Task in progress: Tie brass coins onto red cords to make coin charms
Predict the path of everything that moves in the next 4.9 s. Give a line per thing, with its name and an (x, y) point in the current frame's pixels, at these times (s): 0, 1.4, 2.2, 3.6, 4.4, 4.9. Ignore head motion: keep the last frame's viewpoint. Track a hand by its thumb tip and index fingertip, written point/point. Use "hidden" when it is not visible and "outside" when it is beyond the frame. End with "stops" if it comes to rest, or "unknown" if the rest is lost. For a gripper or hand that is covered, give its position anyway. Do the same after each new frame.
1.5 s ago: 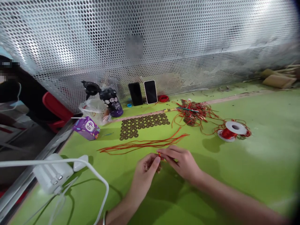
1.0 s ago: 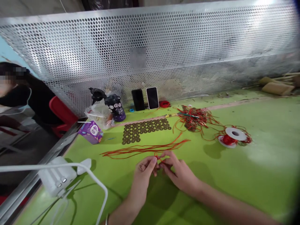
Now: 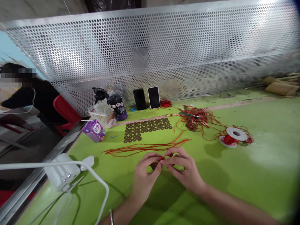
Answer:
left hand: (162, 162)/(165, 162) (162, 166)/(164, 166) (161, 167)/(163, 168) (159, 160)/(158, 158) (167, 167)/(167, 169) (168, 164)/(165, 169)
right hand: (167, 163)/(160, 164) (167, 165)/(164, 165) (166, 162)/(163, 165) (164, 166)/(165, 172) (164, 160)/(164, 161) (164, 160)/(166, 163)

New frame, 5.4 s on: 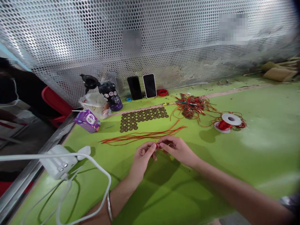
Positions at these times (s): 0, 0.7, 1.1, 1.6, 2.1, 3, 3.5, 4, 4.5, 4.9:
red cord coin charm: (157, 147) (157, 146) (158, 149) (161, 152) (155, 147) (158, 147) (158, 147) (160, 149) (162, 149) (163, 147)
left hand: (158, 145)/(158, 147) (159, 145)/(158, 148) (162, 149)/(161, 152) (164, 151)/(163, 155) (157, 145)/(156, 148) (162, 146)/(159, 150) (161, 148)/(160, 150) (163, 152)/(164, 154) (164, 149)/(162, 154) (163, 149)/(164, 147)
right hand: (159, 145)/(157, 146) (160, 144)/(160, 145) (160, 144)/(160, 145) (163, 139)/(164, 141) (158, 149)/(163, 154) (161, 147)/(163, 152) (160, 147)/(164, 151) (161, 143)/(161, 147) (166, 139)/(157, 139) (170, 134)/(161, 134)

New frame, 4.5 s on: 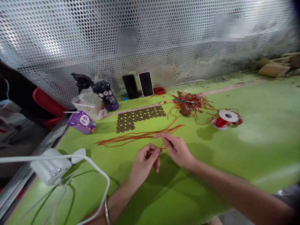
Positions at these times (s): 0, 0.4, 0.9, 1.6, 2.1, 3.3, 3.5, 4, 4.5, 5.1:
red cord coin charm: (159, 149) (161, 147) (156, 146) (155, 142) (151, 139) (151, 139) (150, 140) (149, 141) (150, 140) (162, 145)
left hand: (161, 149)/(159, 155) (160, 149)/(161, 147) (153, 143)/(153, 142) (152, 141)/(151, 135) (150, 140)/(148, 142) (147, 139)/(146, 140) (146, 139)/(145, 141) (146, 139)/(146, 140) (148, 140)/(148, 141) (159, 152)/(160, 138)
right hand: (163, 139)/(154, 140) (167, 134)/(158, 133) (162, 136)/(157, 139) (157, 145)/(159, 146) (160, 138)/(160, 143) (159, 140)/(161, 148) (161, 142)/(164, 147) (160, 146)/(163, 150) (160, 148)/(163, 153) (161, 146)/(162, 150)

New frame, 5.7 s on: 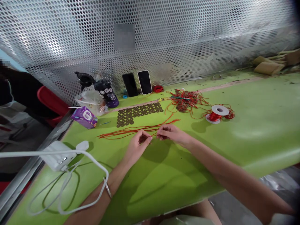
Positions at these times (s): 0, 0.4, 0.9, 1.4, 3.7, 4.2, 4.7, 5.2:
red cord coin charm: (154, 134) (148, 133) (147, 136) (146, 137) (144, 140) (145, 139) (145, 140) (152, 142)
green craft knife: (180, 97) (180, 97) (180, 97) (180, 97) hidden (201, 62) (187, 92) (164, 138)
left hand: (153, 137)/(150, 140) (148, 135)/(146, 137) (149, 136)/(147, 138) (151, 137)/(151, 137) (151, 139)/(151, 140) (152, 139)/(152, 141) (150, 139)/(150, 142) (153, 143)/(153, 145)
right hand: (156, 132)/(159, 135) (156, 133)/(154, 126) (156, 129)/(155, 141) (154, 134)/(157, 142) unknown

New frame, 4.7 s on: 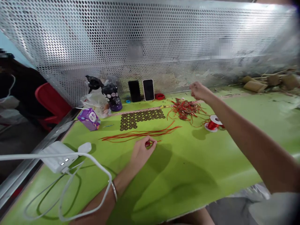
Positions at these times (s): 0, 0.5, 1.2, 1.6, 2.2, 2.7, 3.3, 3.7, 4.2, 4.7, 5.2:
red cord coin charm: (150, 144) (156, 146) (156, 147) (156, 147) (157, 147) (157, 147) (157, 147) (157, 146) (159, 143) stops
green craft knife: (191, 101) (173, 140) (173, 144) (174, 139) (169, 150) (168, 150) (170, 151) (170, 151) (171, 151) stops
left hand: (155, 142)/(155, 146) (156, 147)/(156, 149) (157, 148)/(157, 149) (157, 148)/(157, 149) (157, 148)/(157, 150) (157, 148)/(157, 150) (157, 149)/(157, 150) (160, 145)/(159, 145) (160, 143)/(164, 144) (160, 143)/(162, 145) (161, 142)/(162, 144)
right hand: (190, 87)/(188, 89) (181, 146)/(174, 142) (179, 148)/(173, 147) (183, 148)/(176, 144) (181, 160)/(176, 152) stops

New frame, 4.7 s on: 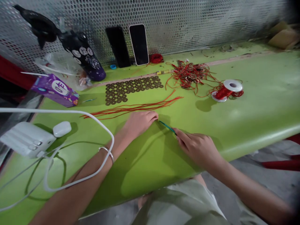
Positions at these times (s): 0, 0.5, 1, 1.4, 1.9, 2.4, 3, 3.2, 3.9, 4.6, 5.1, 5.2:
red cord coin charm: (155, 119) (156, 118) (156, 116) (156, 116) (152, 115) (157, 121) (163, 117) (162, 117) (160, 122) (153, 121) (151, 114) (151, 113)
green craft knife: (169, 128) (170, 128) (170, 126) (171, 127) (184, 115) (184, 104) (184, 105) (184, 104) (184, 106) (191, 104) (170, 117) (170, 119)
left hand: (155, 118)/(157, 120) (156, 117)/(157, 119) (156, 117)/(157, 118) (156, 117)/(157, 117) (160, 115)/(159, 116) (161, 121)/(163, 115) (159, 117)/(162, 115) (160, 119)/(163, 116) (161, 123)/(164, 122) (163, 120)/(162, 121) (154, 111)/(155, 115) (152, 111)/(153, 114)
right hand: (179, 137)/(175, 131) (180, 136)/(174, 129) (181, 136)/(174, 127) (180, 137)/(174, 128) (185, 125)/(185, 131) (167, 119)/(181, 117) (171, 115)/(180, 116) (172, 116)/(181, 116) (168, 124)/(180, 120) (175, 121)/(188, 121) (171, 125)/(167, 128) (169, 126)/(167, 131)

